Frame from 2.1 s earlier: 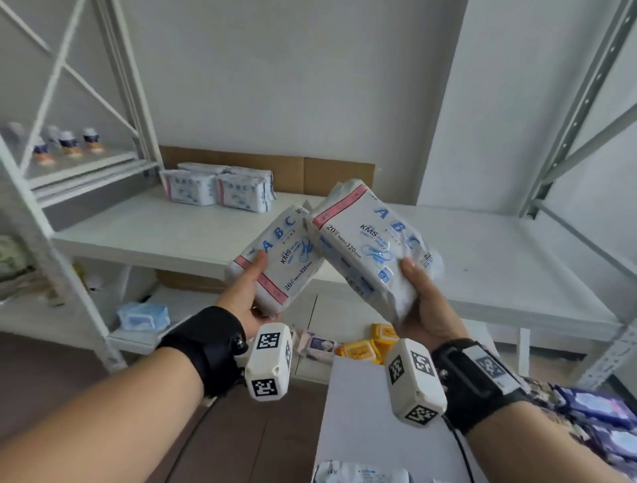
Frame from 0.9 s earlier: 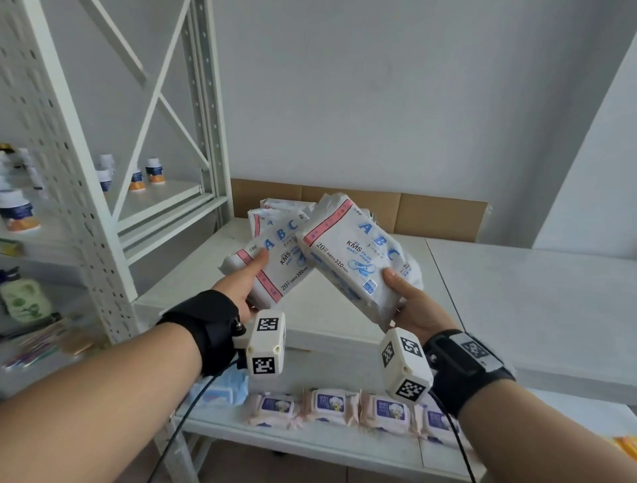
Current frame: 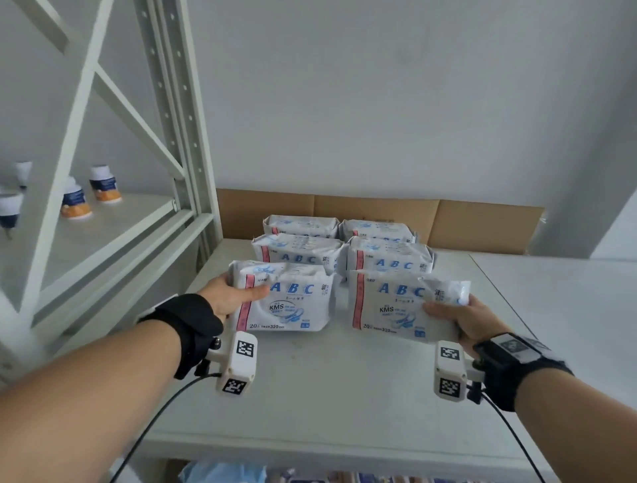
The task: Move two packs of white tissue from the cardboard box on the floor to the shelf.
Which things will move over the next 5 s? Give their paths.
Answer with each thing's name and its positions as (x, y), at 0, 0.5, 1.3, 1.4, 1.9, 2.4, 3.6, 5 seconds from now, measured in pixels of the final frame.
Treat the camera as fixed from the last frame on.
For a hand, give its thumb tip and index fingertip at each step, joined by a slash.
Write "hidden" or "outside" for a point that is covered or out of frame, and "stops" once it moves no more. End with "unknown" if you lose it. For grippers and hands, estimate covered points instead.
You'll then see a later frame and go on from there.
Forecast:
white ABC tissue pack: (284, 297) (295, 285) (286, 271) stops
white ABC tissue pack: (406, 304) (389, 291) (392, 283) stops
left hand: (270, 293)/(262, 281) (275, 291)/(279, 275) (336, 270)/(297, 233) (380, 281)/(343, 236) outside outside outside outside
right hand: (422, 312)/(426, 300) (421, 309)/(415, 279) (475, 318)/(478, 307) (516, 325)/(516, 315) outside outside outside outside

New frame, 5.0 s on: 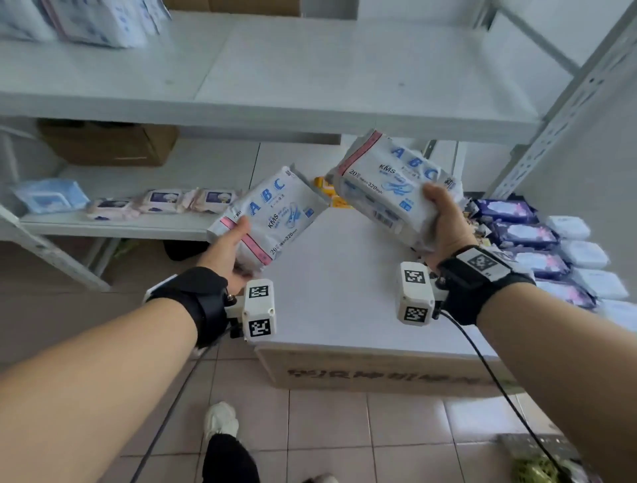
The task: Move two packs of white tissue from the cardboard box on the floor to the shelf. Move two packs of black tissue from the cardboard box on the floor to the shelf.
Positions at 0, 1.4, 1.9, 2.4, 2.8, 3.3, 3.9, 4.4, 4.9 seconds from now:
white ABC tissue pack: (271, 217) outside outside (8, 38) (18, 39) (19, 36) outside stops
white ABC tissue pack: (395, 189) outside outside (52, 11) (72, 27) stops
left hand: (251, 216)/(262, 226) outside outside outside outside outside outside (121, 67)/(136, 47) (290, 220)/(297, 204)
right hand: (417, 190)/(404, 189) outside outside (86, 21)/outside (105, 42)/(116, 25) (101, 41)/(113, 27) (107, 25)/(126, 15) (204, 125)/(206, 106) (374, 289)/(395, 272)

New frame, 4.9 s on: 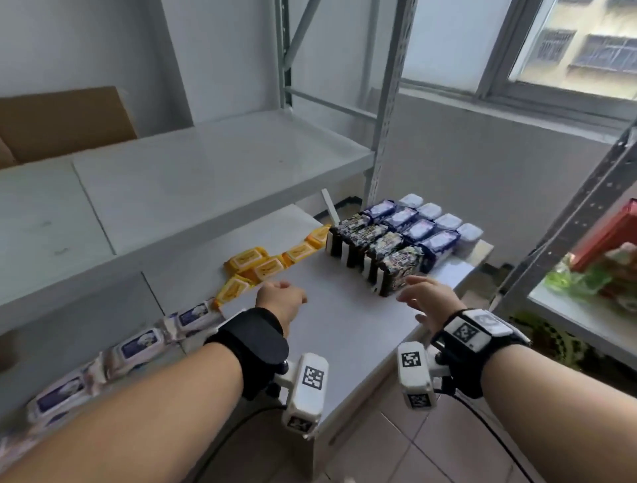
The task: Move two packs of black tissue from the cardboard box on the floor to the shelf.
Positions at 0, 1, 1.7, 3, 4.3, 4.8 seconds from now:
black tissue pack: (400, 268) (388, 275) (391, 283) (204, 199) (105, 135) (117, 160)
black tissue pack: (383, 250) (383, 250) (381, 249) (116, 229) outside (17, 128)
left hand: (303, 296)/(292, 283) (381, 259)/(362, 265) (389, 260)/(363, 264) (124, 225)/(133, 234) outside outside
right hand: (396, 300)/(396, 281) (417, 276)/(410, 265) (412, 286)/(401, 274) (249, 186)/(233, 192) (94, 120)/(90, 114) (98, 148)/(92, 139)

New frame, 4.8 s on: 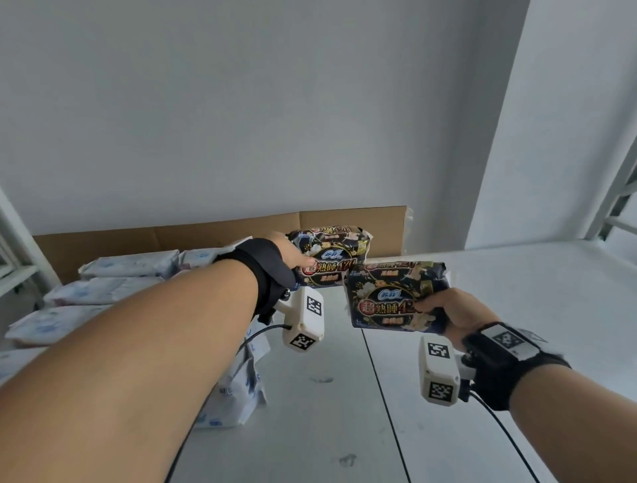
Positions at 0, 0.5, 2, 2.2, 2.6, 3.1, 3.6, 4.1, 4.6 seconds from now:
black tissue pack: (396, 296) (338, 292) (313, 279) stops
black tissue pack: (330, 254) (325, 256) (310, 256) stops
left hand: (316, 260)/(293, 257) (293, 278)/(286, 272) (452, 308)/(462, 278) outside outside outside outside outside outside
right hand: (417, 315)/(411, 298) (357, 310)/(356, 299) (508, 386)/(520, 341) outside unknown

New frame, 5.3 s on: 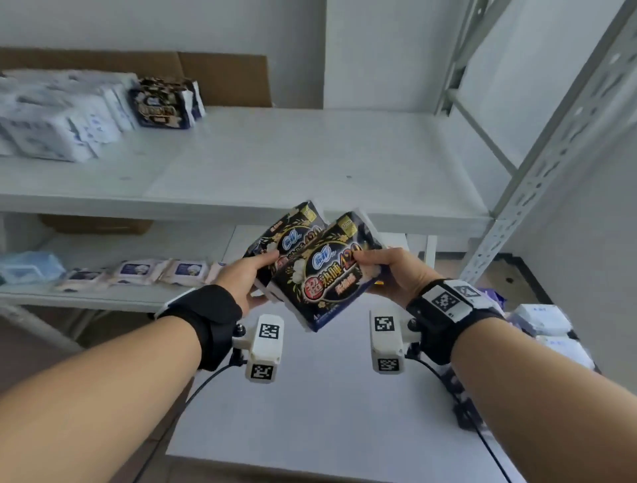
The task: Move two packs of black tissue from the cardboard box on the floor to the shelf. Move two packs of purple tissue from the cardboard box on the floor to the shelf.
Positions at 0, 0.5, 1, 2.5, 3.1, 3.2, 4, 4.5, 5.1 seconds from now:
black tissue pack: (328, 271) (199, 136) (31, 122) (143, 119) (144, 126) (146, 128) (138, 130) stops
black tissue pack: (287, 242) (76, 136) outside (152, 99) (157, 106) (158, 106) (145, 104) stops
left hand: (282, 256)/(278, 261) (66, 144)/(97, 165) outside (130, 91)/(134, 103) (132, 103)/(139, 107) (130, 105)/(138, 109) (143, 60)/(153, 50) (182, 118)/(184, 102) (339, 330)/(349, 327)
right hand: (351, 261)/(349, 257) (230, 144)/(217, 148) (52, 126)/(51, 133) (161, 136)/(155, 121) (153, 143)/(152, 132) (155, 143)/(156, 134) (178, 108)/(177, 107) (213, 177)/(227, 170) (410, 413)/(441, 401)

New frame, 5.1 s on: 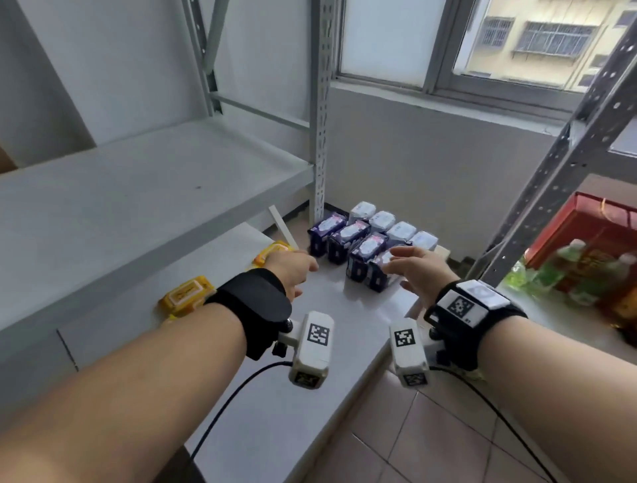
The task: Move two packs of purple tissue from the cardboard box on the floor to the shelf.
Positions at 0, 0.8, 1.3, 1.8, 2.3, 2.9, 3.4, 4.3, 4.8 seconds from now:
purple tissue pack: (384, 269) (389, 263) (385, 267) (376, 280) (359, 262) (202, 183) outside outside outside
purple tissue pack: (366, 253) (366, 253) (368, 246) (355, 259) (328, 269) (119, 251) outside outside outside
left hand: (313, 268)/(318, 260) (367, 251)/(347, 259) (379, 255)/(346, 264) (370, 263)/(338, 276) (331, 264)/(312, 283) (112, 231)/(112, 250) outside outside outside
right hand: (381, 269)/(385, 253) (403, 256)/(400, 244) (401, 256)/(387, 245) (398, 271)/(380, 256) (378, 252)/(364, 241) (238, 151)/(232, 159) outside outside outside

